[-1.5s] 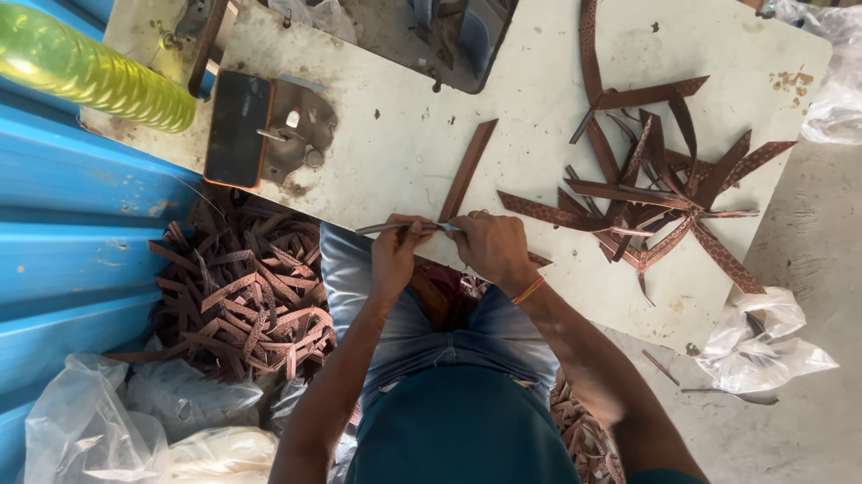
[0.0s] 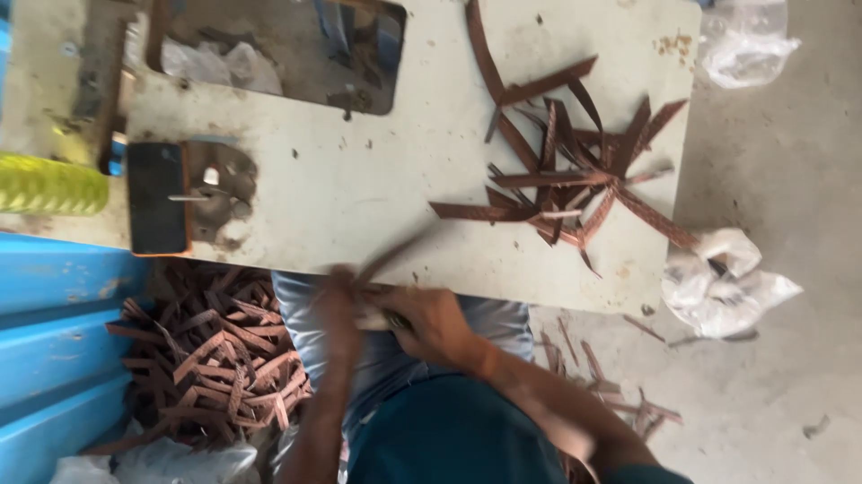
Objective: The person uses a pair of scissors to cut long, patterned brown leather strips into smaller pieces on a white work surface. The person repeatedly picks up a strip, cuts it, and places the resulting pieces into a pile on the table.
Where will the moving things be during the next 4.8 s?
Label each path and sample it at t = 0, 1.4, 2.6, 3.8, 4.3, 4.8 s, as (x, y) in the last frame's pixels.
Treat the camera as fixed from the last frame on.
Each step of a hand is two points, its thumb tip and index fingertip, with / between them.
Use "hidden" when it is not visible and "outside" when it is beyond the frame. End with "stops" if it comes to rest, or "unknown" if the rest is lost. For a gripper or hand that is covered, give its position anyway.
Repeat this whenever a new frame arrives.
small scissors: (393, 319) (495, 117) (422, 226) (423, 256) (417, 253) (427, 258)
V-shaped brown leather strip: (502, 97) (490, 100) (388, 229) (404, 233) stops
left hand: (294, 303)/(303, 298) (396, 277)/(407, 276) (386, 259)/(377, 243) (401, 247)/(400, 247) stops
right hand: (412, 310)/(403, 296) (479, 122)/(499, 106) (402, 231)/(419, 217) (427, 256)/(425, 240) (421, 258)/(418, 245) (419, 255)/(420, 243)

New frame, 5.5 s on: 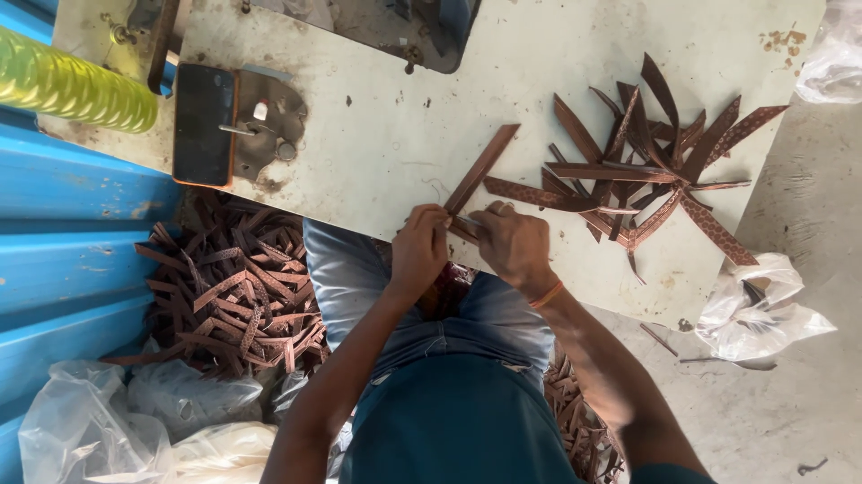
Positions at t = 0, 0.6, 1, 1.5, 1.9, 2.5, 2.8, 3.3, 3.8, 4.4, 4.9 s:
small scissors: (470, 225) (495, 231) (478, 223) (473, 217) (481, 217) (469, 217) (469, 217) (473, 215) (494, 227) (463, 217) (461, 220)
left hand: (446, 224)/(445, 217) (440, 214)/(438, 218) (449, 214)/(444, 215) (450, 214)/(443, 215) (445, 212)/(444, 215) (437, 209)/(440, 210) (437, 209)/(441, 210) (436, 211)/(437, 210) (444, 209)/(438, 208) (442, 213)/(437, 215) (437, 209)/(436, 216)
right hand: (477, 226)/(472, 217) (481, 234)/(494, 213) (480, 232)/(482, 213) (472, 224)/(476, 207) (485, 220)/(482, 209) (473, 223)/(473, 209) (470, 221)/(472, 212) (474, 220)/(471, 215) (479, 229)/(493, 210) (470, 222)/(465, 211) (468, 227)/(466, 214)

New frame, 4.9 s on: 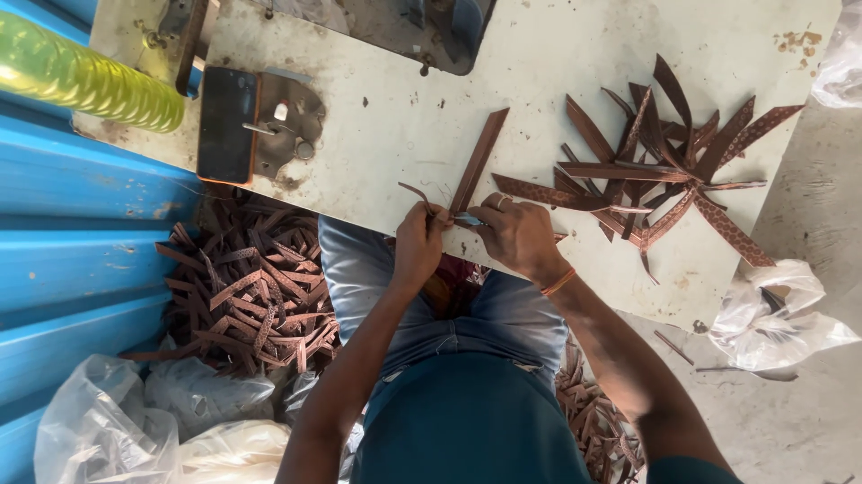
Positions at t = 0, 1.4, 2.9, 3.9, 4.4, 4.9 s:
small scissors: (467, 219) (488, 226) hidden (527, 230) (519, 229) (507, 210)
V-shaped brown leather strip: (587, 203) (587, 203) (587, 203) (498, 220) (474, 207) (452, 220)
left hand: (444, 209)/(443, 217) (433, 213)/(433, 216) (441, 278)/(444, 274) (477, 231)/(476, 226) (467, 195)/(474, 184) (455, 229)/(450, 214)
right hand: (475, 226)/(473, 213) (476, 233)/(489, 210) (461, 245)/(451, 223) (510, 232)/(503, 227) (507, 226)/(511, 212) (506, 217)/(507, 198)

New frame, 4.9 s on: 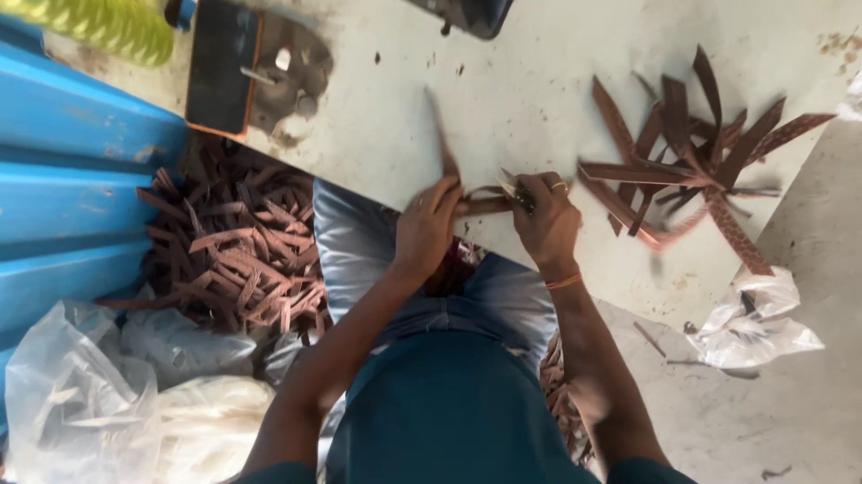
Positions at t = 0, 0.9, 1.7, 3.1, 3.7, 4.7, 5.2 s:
small scissors: (516, 192) (477, 221) (485, 229) (491, 208) (490, 209) (489, 206) (522, 202)
V-shaped brown leather strip: (458, 196) (473, 181) (480, 182) (478, 184) (479, 185) (478, 186) (477, 194)
left hand: (460, 206)/(456, 190) (470, 214)/(468, 193) (478, 223)/(483, 200) (472, 201)/(467, 201) stops
right hand: (514, 200)/(518, 180) (480, 218)/(475, 201) (489, 225)/(487, 210) (498, 213)/(504, 205) (499, 209)/(499, 207) (499, 209)/(497, 204) (503, 207)/(511, 199)

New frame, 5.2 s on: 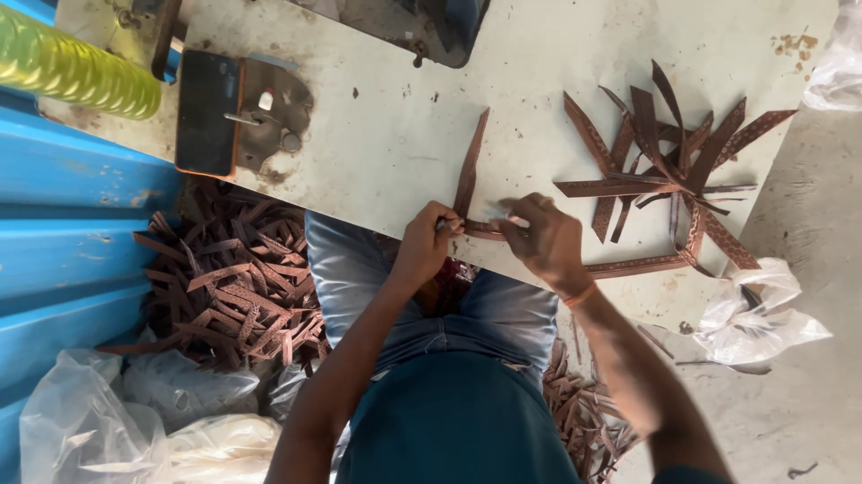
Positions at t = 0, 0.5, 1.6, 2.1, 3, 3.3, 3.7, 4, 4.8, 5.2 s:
small scissors: (505, 215) (501, 226) (471, 218) (492, 228) (487, 230) (475, 223) (491, 222) (487, 222) (464, 215) (514, 223)
V-shaped brown leather strip: (462, 211) (462, 210) (464, 200) (465, 204) (466, 206) (468, 206) (465, 207) (470, 203) (464, 203) (498, 199)
left hand: (453, 223)/(452, 220) (443, 216)/(443, 217) (448, 211)/(446, 212) (447, 211)/(447, 210) (449, 220)/(452, 212) (455, 218)/(455, 213) (452, 213)/(453, 214) (448, 213)/(450, 213) (442, 212)/(443, 212) (366, 213)/(376, 212)
right hand: (487, 222)/(494, 214) (488, 230)/(499, 213) (482, 221)/(480, 209) (479, 229)/(484, 218) (485, 231)/(496, 210) (480, 227)/(480, 213) (482, 222)/(487, 219) (476, 224)/(490, 208) (475, 220)/(474, 212) (489, 224)/(506, 218)

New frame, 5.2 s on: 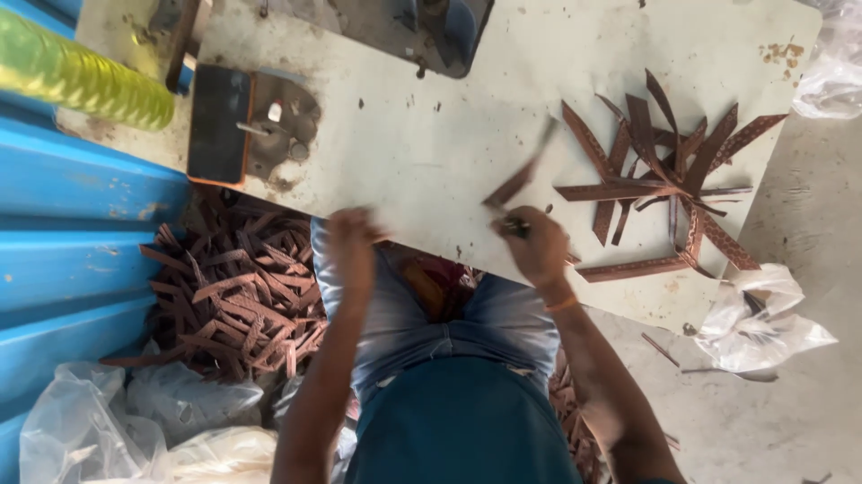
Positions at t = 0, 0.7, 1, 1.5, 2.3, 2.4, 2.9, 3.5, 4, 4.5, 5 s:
small scissors: (512, 225) hidden hidden hidden (479, 250) (481, 241) (554, 199) (475, 206) (470, 220) (469, 227) (457, 223)
V-shaped brown leather strip: (642, 191) (646, 184) (620, 179) (445, 218) (441, 224) (440, 224) (424, 230) (430, 199) (448, 196) (441, 205) (441, 206)
V-shaped brown leather strip: (695, 175) (695, 175) (648, 172) (487, 228) (489, 217) (491, 213) (579, 179) (582, 214) stops
left hand: (366, 218)/(376, 217) (420, 278)/(420, 272) (452, 271)/(449, 257) (448, 225)/(450, 217) (441, 228)/(446, 221) (441, 230)/(444, 223) (410, 202)/(409, 184) (425, 225)/(434, 206) (447, 219)/(445, 209) (435, 214)/(438, 211) (438, 214)/(438, 212)
right hand: (487, 226)/(504, 220) (610, 196)/(598, 178) (599, 199)/(589, 170) (500, 219)/(511, 199) (472, 257)/(471, 211) (480, 246)/(473, 214) (546, 197)/(557, 166) (482, 201)/(475, 189) (462, 220)/(462, 201) (467, 217)/(473, 208) (458, 228)/(466, 215)

